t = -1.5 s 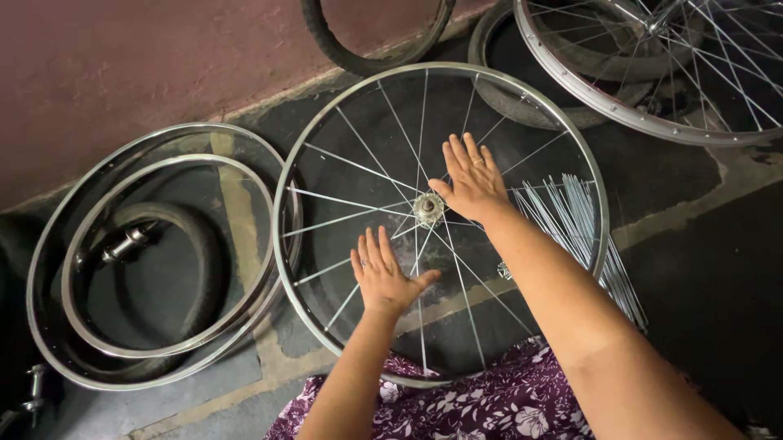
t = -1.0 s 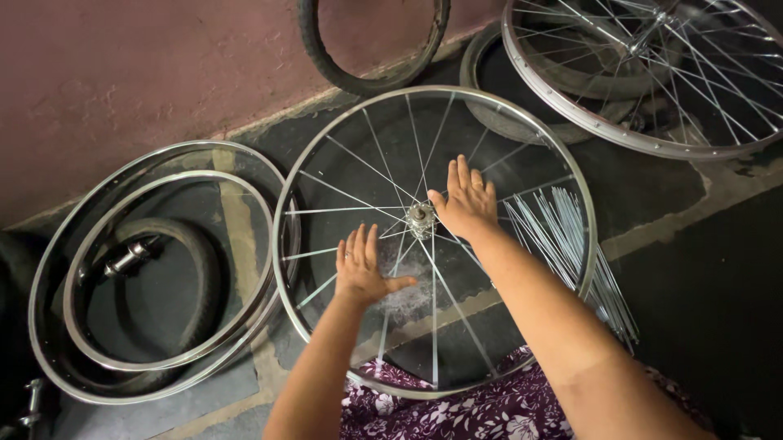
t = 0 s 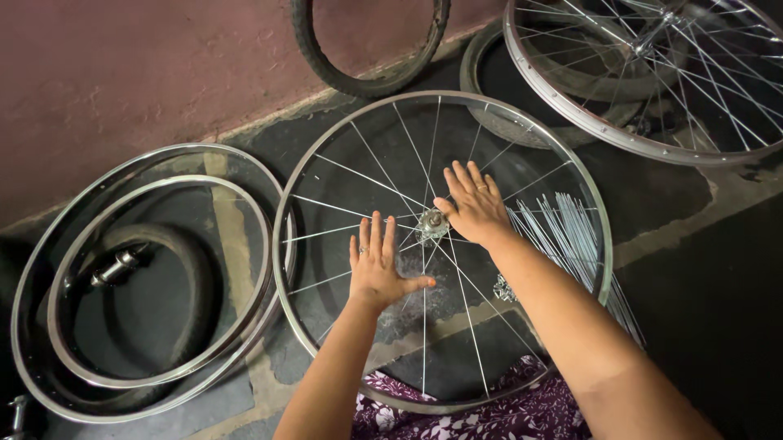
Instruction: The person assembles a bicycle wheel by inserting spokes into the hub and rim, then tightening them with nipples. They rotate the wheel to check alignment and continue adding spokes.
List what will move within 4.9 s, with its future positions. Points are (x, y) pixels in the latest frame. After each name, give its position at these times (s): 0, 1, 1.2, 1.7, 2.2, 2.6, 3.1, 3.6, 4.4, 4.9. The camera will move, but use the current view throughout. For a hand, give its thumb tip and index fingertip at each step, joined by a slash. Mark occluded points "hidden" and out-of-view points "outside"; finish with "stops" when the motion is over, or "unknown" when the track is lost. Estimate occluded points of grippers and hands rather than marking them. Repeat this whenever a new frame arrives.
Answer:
partly laced bicycle wheel: (433, 227) (423, 245) (426, 243) (421, 246) (433, 237) (435, 233) (429, 238) (421, 241) (419, 229) (424, 232)
left hand: (433, 287)/(385, 217) (435, 302)/(379, 239) (432, 300)/(381, 235) (406, 290)/(378, 224) (432, 309)/(376, 244) (419, 304)/(381, 227) (401, 289)/(364, 236) (419, 309)/(372, 252) (426, 369)/(401, 316) (417, 372)/(420, 356)
right hand: (437, 202)/(448, 169) (434, 209)/(443, 167) (438, 209)/(450, 170) (444, 218)/(469, 181) (446, 207)/(452, 164) (451, 207)/(465, 171) (462, 221)/(488, 183) (441, 228)/(447, 185) (571, 261)/(603, 247) (556, 285)/(560, 268)

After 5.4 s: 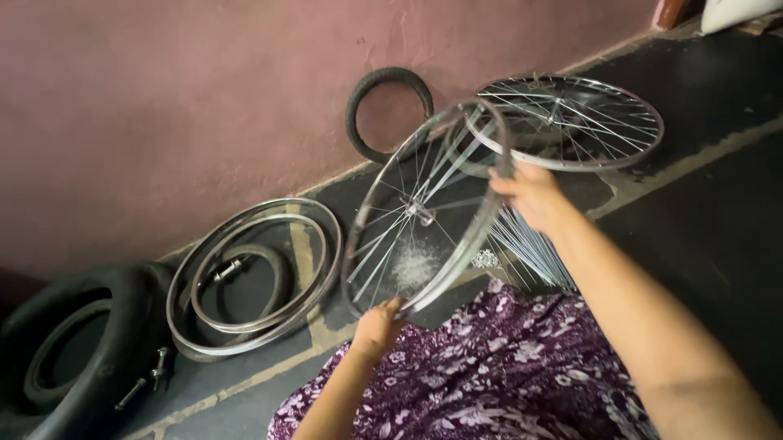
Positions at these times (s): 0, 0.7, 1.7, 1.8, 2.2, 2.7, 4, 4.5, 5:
partly laced bicycle wheel: (421, 213) (375, 222) (361, 215) (361, 212) (360, 214) (368, 211) (373, 237) (389, 216) (379, 217)
bundle of loose steel spokes: (526, 247) hidden (528, 248) (527, 249) (533, 243) (528, 245) (539, 241) stops
single steel spoke: hidden hidden hidden hidden hidden hidden hidden (508, 218) (426, 239)
left hand: (405, 319)/(403, 303) (359, 246)/(284, 192) (284, 164)/(230, 110) (282, 159)/(230, 103) (274, 162)/(228, 110) (289, 164)/(244, 110) (307, 216)/(261, 153) (330, 233)/(288, 163) (306, 235)/(251, 203)
right hand: (493, 182)/(493, 164) (302, 163)/(307, 138) (506, 286)/(516, 278) (512, 284)/(520, 278) (543, 262)/(555, 257) (552, 263)/(554, 262) (536, 259)/(540, 249) (498, 222)/(496, 220) (416, 247)/(412, 244)

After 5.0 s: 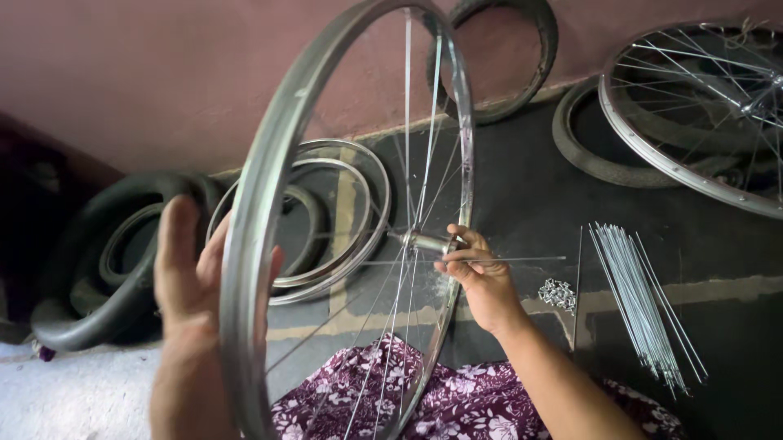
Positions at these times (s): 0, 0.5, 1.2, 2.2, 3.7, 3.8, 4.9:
partly laced bicycle wheel: (398, 240) (387, 255) (385, 258) (389, 262) (391, 254) stops
single steel spoke: (467, 260) (461, 268) (295, 301) (330, 294) (342, 279) stops
left hand: (211, 324)/(184, 216) (356, 284)/(365, 271) (201, 329)/(208, 321) (275, 298)/(280, 290) (284, 280)/(289, 274) (283, 278)/(287, 273) (288, 280)/(295, 275)
right hand: (451, 266)/(447, 262) (433, 280)/(432, 271) (433, 280)/(433, 261) (432, 291)/(433, 266) (434, 277)/(434, 254) stops

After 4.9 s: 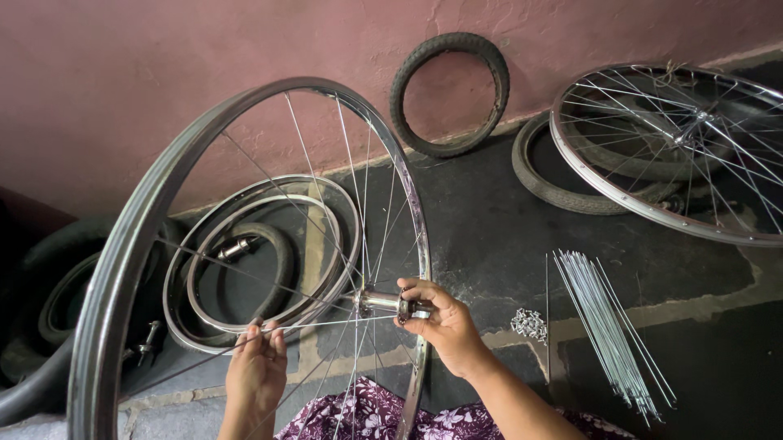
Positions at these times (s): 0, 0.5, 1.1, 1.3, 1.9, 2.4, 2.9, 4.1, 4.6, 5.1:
partly laced bicycle wheel: (360, 301) (359, 301) (359, 301) (356, 301) (363, 296) (382, 283) (375, 288) (369, 284) stops
single steel spoke: (313, 324) (312, 323) (311, 321) (307, 328) (315, 317) (338, 312) (331, 319) (322, 310) stops
left hand: (250, 329)/(258, 323) (248, 328)/(255, 321) (247, 325)/(253, 320) (237, 336)/(243, 329) (248, 321)/(255, 314) (278, 322)/(285, 319) (266, 324)/(272, 319) (250, 320)/(256, 315) stops
right hand: (405, 324)/(404, 300) (405, 325)/(404, 301) (405, 326)/(403, 302) (402, 328)/(400, 305) (410, 319)/(408, 296) (428, 307)/(432, 276) (420, 309)/(422, 271) (412, 304)/(415, 268) stops

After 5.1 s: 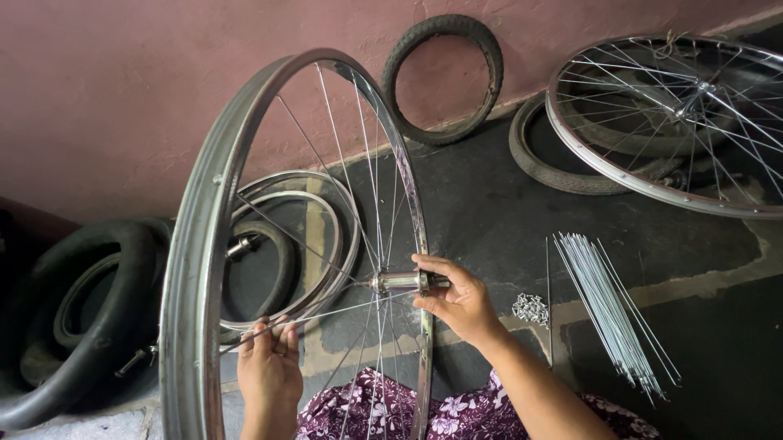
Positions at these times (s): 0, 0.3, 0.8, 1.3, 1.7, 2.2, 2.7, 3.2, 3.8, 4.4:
partly laced bicycle wheel: (373, 282) (373, 281) (371, 282) (371, 282) (372, 280) (368, 280) (368, 276) (368, 271) (365, 283) (349, 282)
single steel spoke: (329, 312) (329, 313) (328, 312) (330, 313) (324, 303) (341, 303) (387, 293) (407, 282) (522, 265) hidden
left hand: (257, 326)/(264, 320) (256, 329)/(265, 323) (255, 330)/(264, 325) (260, 330)/(266, 324) (303, 305)/(304, 295) (323, 302)/(323, 298) (353, 306)/(364, 298) (262, 413)/(257, 347) outside/(251, 378) outside/(200, 373)
right hand: (419, 301)/(419, 265) (418, 300)/(419, 264) (417, 300)/(418, 264) (417, 300)/(417, 265) (415, 300)/(416, 264) (413, 299)/(413, 264) (419, 288)/(419, 274) (443, 272)/(443, 271) (617, 249)/(621, 243) (540, 306)/(558, 302)

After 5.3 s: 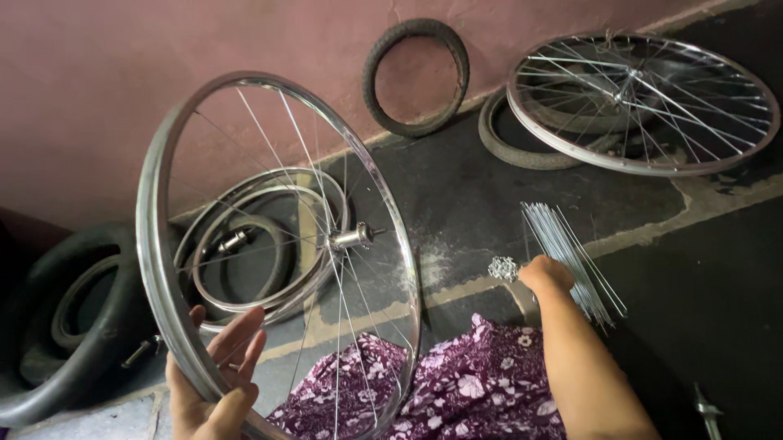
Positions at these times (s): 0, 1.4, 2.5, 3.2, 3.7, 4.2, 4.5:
partly laced bicycle wheel: (330, 242) (327, 242) (332, 240) (332, 238) (334, 237) (340, 236) (350, 238)
single steel spoke: (529, 254) (455, 224) (456, 218) (454, 218) (445, 225) (394, 228) (358, 223)
left hand: (245, 388)/(189, 308) (192, 384)/(151, 313) (196, 386)/(156, 306) (196, 386)/(154, 310) (199, 387)/(157, 308) (214, 396)/(172, 318) (259, 410)/(213, 349)
right hand: (529, 270)/(538, 266) (517, 218)/(500, 223) (525, 215)/(508, 218) (521, 216)/(504, 218) (501, 231)/(487, 228) (471, 239)/(457, 236) (439, 244)/(420, 237)

